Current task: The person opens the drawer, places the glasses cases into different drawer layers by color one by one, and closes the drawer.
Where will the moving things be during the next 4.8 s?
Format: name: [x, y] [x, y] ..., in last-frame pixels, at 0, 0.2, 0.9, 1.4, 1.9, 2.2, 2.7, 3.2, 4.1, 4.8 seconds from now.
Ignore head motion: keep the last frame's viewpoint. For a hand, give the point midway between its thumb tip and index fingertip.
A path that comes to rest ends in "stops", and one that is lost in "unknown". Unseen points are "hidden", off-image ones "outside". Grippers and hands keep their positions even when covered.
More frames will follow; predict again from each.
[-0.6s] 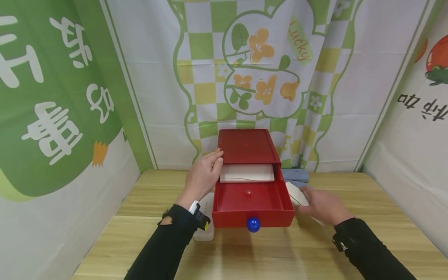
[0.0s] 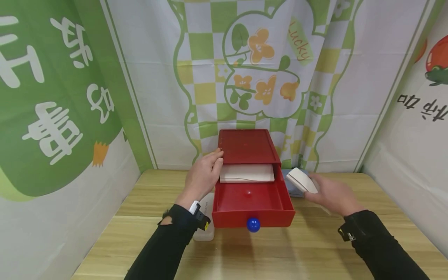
white folding glasses case: [305, 184] [307, 177] [296, 156] [274, 156] [251, 170] [246, 176] [243, 184] [243, 187] stops
right hand: [298, 184] [300, 177] [291, 159] [270, 158] [249, 172] [243, 178] [237, 184] [236, 187] stops

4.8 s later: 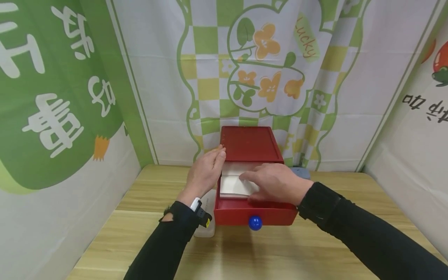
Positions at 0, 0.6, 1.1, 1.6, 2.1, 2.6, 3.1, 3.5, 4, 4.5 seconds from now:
red drawer with blue knob: [254, 204] [254, 204] [254, 204] [254, 204] [254, 204] [254, 204] [254, 204] [254, 204] [254, 200] [253, 190]
right hand: [238, 188] [239, 188] [241, 184] [241, 190] [239, 203] [239, 222] [240, 228] [243, 224] [245, 218] [243, 205]

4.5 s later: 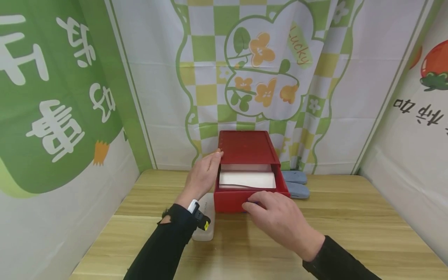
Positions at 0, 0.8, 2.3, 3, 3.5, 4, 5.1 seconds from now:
red drawer with blue knob: [251, 192] [249, 185] [248, 175] stops
right hand: [241, 207] [240, 199] [237, 187] [237, 182] [237, 181] [237, 182] [238, 194]

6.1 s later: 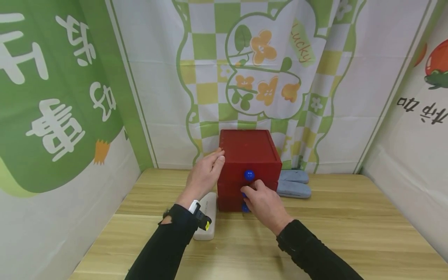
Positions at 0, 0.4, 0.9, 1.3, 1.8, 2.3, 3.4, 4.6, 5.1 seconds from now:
red drawer with blue knob: [245, 191] [246, 192] [247, 194] [248, 197] [249, 201] [249, 205] [251, 213] [251, 217] [250, 218]
right hand: [237, 195] [237, 199] [238, 204] [238, 210] [239, 216] [239, 224] [241, 239] [240, 247] [239, 246]

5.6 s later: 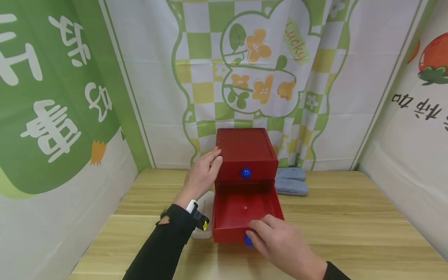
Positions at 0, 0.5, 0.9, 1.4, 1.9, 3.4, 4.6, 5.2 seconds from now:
right hand: [240, 229] [261, 175] [261, 156] [258, 153] stops

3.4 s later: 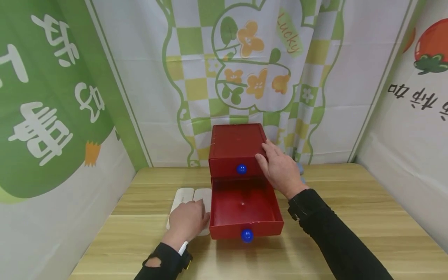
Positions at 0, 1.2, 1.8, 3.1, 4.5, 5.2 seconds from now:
white rounded glasses case: [202, 208] [202, 210] [202, 209] [202, 211] [196, 205] [188, 194]
left hand: [199, 213] [200, 211] [199, 211] [198, 214] [193, 204] [182, 189]

